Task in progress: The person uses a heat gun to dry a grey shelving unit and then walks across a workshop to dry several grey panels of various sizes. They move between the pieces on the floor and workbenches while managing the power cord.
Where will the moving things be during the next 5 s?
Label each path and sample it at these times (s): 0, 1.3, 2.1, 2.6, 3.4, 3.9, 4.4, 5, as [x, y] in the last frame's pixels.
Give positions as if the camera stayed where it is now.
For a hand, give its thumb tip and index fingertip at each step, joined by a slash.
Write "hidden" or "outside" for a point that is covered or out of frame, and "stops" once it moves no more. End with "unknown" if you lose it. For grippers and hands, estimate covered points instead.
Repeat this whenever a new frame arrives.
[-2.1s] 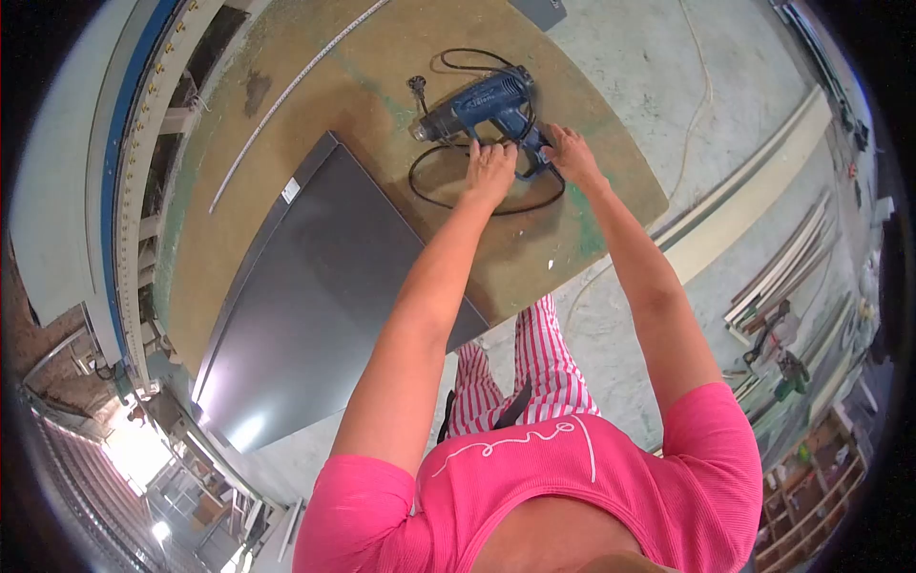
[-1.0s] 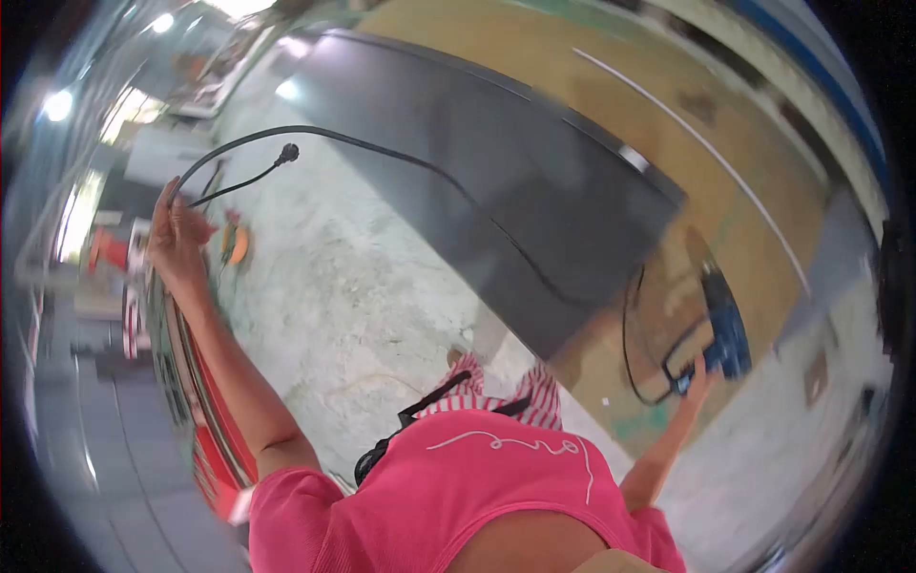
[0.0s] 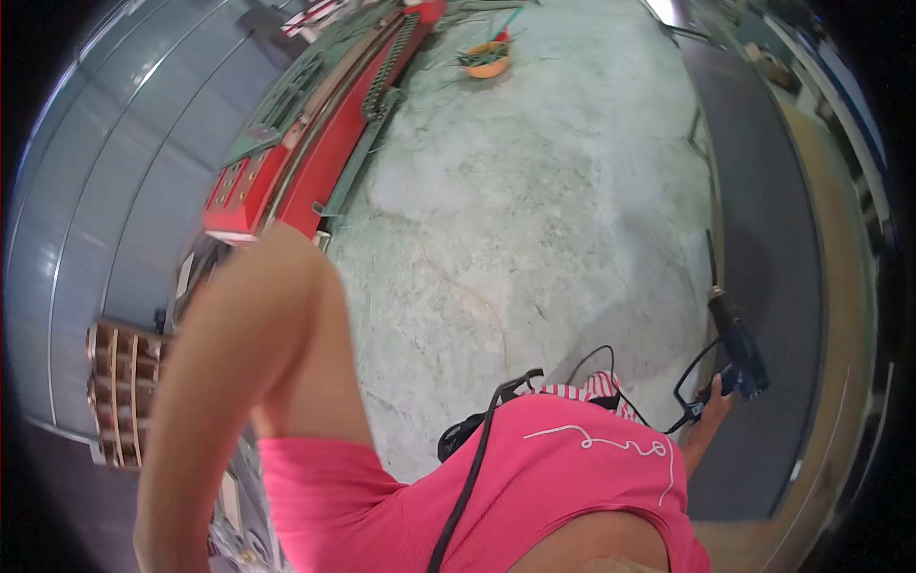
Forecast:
blue corded heat gun: [739, 350] [597, 88] [406, 6] [345, 71] [317, 106] [296, 95] [237, 106] [234, 121]
right hand: [718, 365]/[722, 363] [593, 153]/[595, 125] [411, 23]/[411, 24] [348, 81]/[355, 77] [321, 99]/[321, 107] [298, 91]/[300, 97] [241, 100]/[242, 105] [235, 117]/[239, 121]

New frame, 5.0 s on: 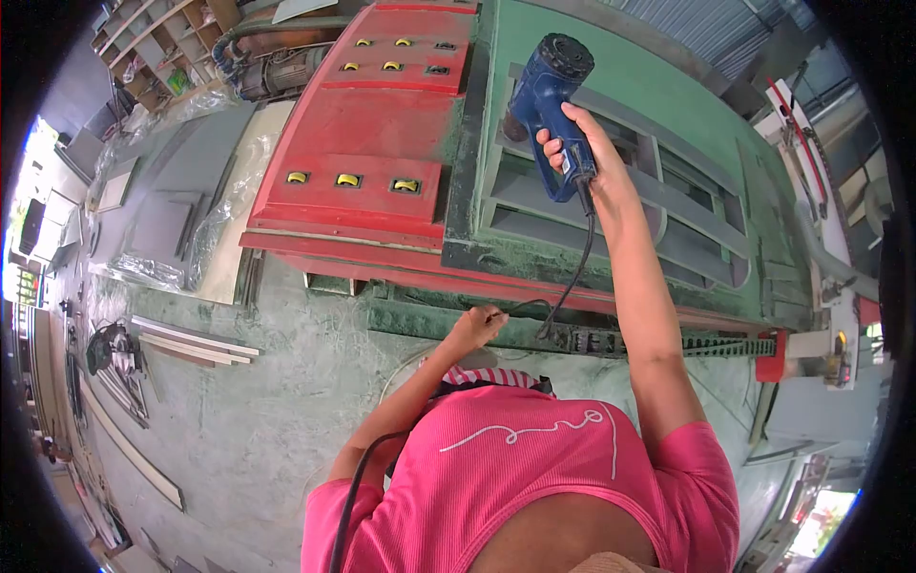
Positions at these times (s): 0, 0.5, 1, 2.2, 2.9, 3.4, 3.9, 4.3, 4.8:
blue corded heat gun: [547, 95] [574, 95] [732, 169] [732, 200] [780, 243] [798, 274] [795, 277] stops
left hand: [505, 316]/[495, 324] [528, 313]/[521, 320] [577, 332]/[570, 339] [583, 341]/[574, 347] [605, 350]/[597, 354] [647, 360]/[638, 365] [654, 362]/[646, 367] [653, 364]/[647, 368] [648, 371]/[642, 374]
right hand: [569, 103]/[551, 118] [598, 111]/[579, 123] [739, 189]/[722, 190] [737, 217]/[723, 218] [783, 262]/[771, 259] [801, 286]/[792, 283] [797, 289]/[788, 287] [796, 292]/[787, 290] [791, 296]/[782, 294]

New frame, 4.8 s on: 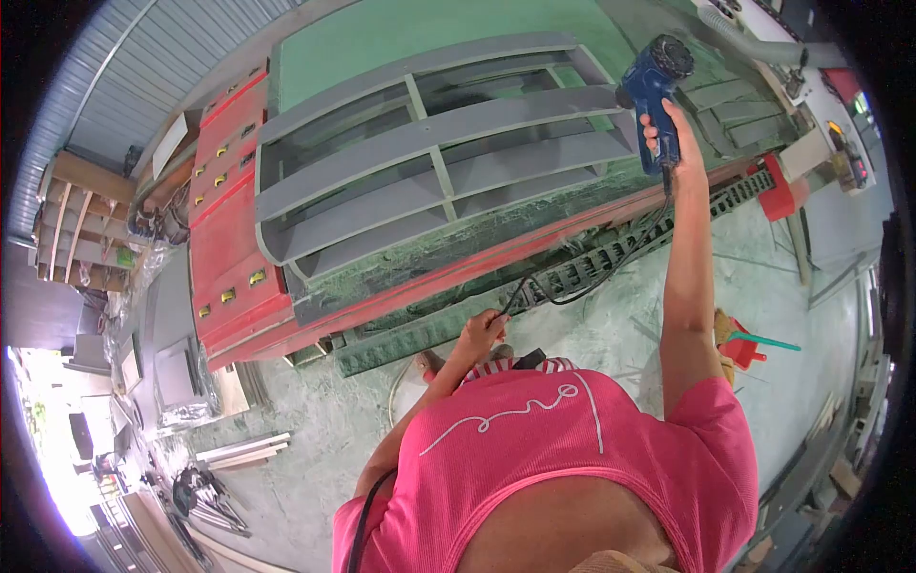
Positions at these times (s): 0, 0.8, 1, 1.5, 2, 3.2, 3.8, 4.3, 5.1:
blue corded heat gun: [653, 83] [498, 157] [483, 159] [486, 162] [502, 165] [645, 132] [645, 132] [635, 137] [247, 229]
left hand: [502, 317]/[504, 321] [494, 337]/[495, 341] [485, 340]/[488, 341] [483, 340]/[484, 341] [493, 339]/[495, 340] [515, 311]/[514, 308] [514, 317]/[511, 312] [500, 323]/[499, 321] [382, 327]/[387, 326]
right hand: [664, 100]/[654, 107] [537, 191]/[518, 199] [521, 192]/[504, 202] [518, 198]/[503, 204] [526, 206]/[511, 211] [639, 166]/[637, 160] [641, 168]/[638, 162] [631, 179]/[625, 170] [277, 248]/[285, 272]

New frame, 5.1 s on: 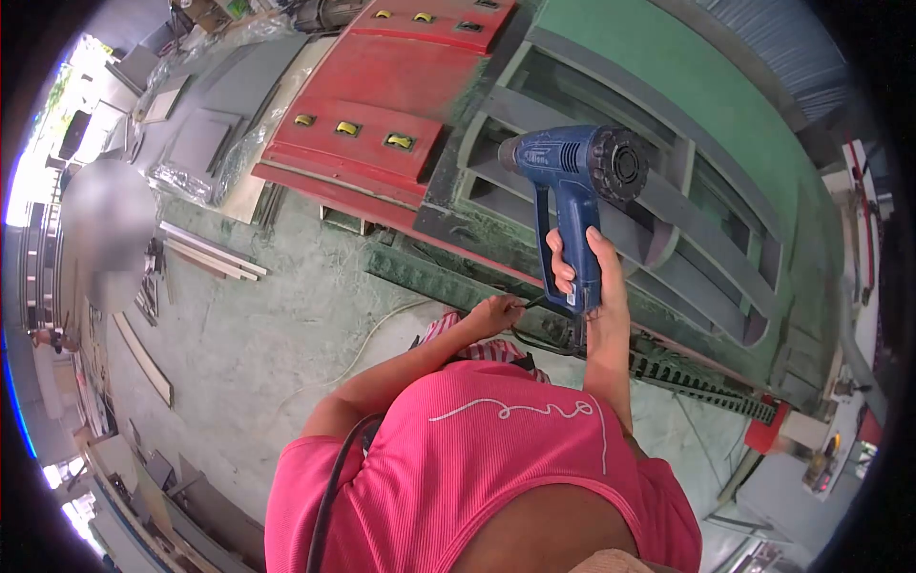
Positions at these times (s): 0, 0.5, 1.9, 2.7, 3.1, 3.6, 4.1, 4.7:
blue corded heat gun: [570, 163] [540, 146] [610, 64] [557, 22] [551, 16] [568, 12] [649, 30] [773, 160]
left hand: [521, 313]/[519, 313] [485, 285]/[485, 287] [475, 264]/[477, 264] [463, 256]/[467, 254] [462, 257]/[466, 258] [463, 260]/[467, 259] [495, 264]/[498, 268] [573, 324]/[572, 320]
right hand: [598, 229]/[567, 245] [557, 201]/[529, 214] [631, 139]/[584, 141] [569, 35]/[549, 42] [570, 33]/[551, 42] [579, 30]/[566, 38] [663, 61]/[645, 63] [777, 188]/[761, 181]

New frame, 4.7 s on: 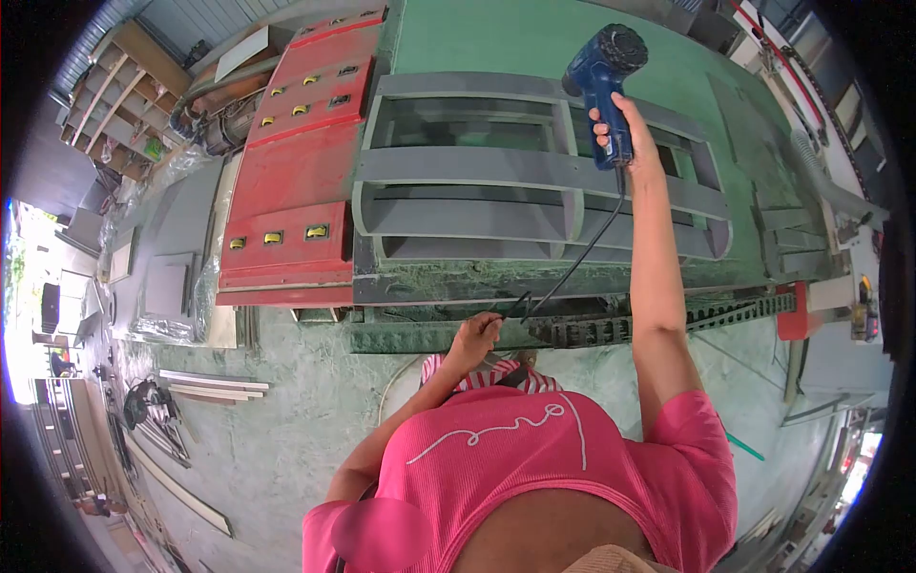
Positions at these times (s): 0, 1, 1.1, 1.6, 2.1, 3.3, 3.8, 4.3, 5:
blue corded heat gun: [601, 72] [604, 75] [604, 75] [600, 81] [711, 103] [748, 137] [778, 178] [787, 216] [784, 215]
left hand: [498, 322]/[500, 319] [511, 314]/[513, 313] [510, 313]/[511, 312] [510, 312]/[511, 316] [559, 311]/[559, 312] [606, 320]/[602, 318] [604, 331]/[603, 329] [614, 336]/[612, 335] [611, 335]/[610, 334]
right hand: [617, 94]/[605, 99] [618, 92]/[604, 98] [616, 94]/[605, 100] [612, 106]/[601, 111] [714, 120]/[703, 124] [752, 146]/[738, 149] [787, 200]/[775, 195] [798, 233]/[785, 230] [795, 234]/[781, 231]

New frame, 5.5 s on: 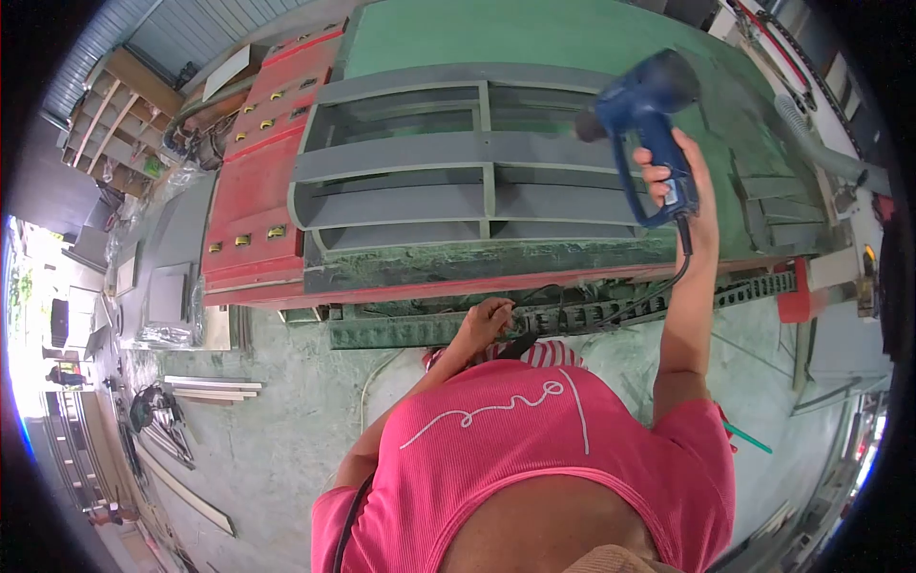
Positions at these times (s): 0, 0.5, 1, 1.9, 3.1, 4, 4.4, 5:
blue corded heat gun: [640, 103] [499, 84] [479, 89] [326, 117] [241, 147] [249, 197] [273, 207] [276, 203]
left hand: [506, 306]/[509, 304] [452, 296]/[458, 298] [437, 295]/[442, 299] [390, 306]/[396, 310] [348, 310]/[357, 308] [359, 314]/[365, 317] stops
right hand: [680, 132]/[652, 134] [544, 98]/[523, 112] [518, 104]/[502, 120] [358, 138]/[349, 150] [253, 157]/[262, 163] [270, 225]/[278, 244] [292, 236]/[299, 249] [293, 232]/[299, 243]

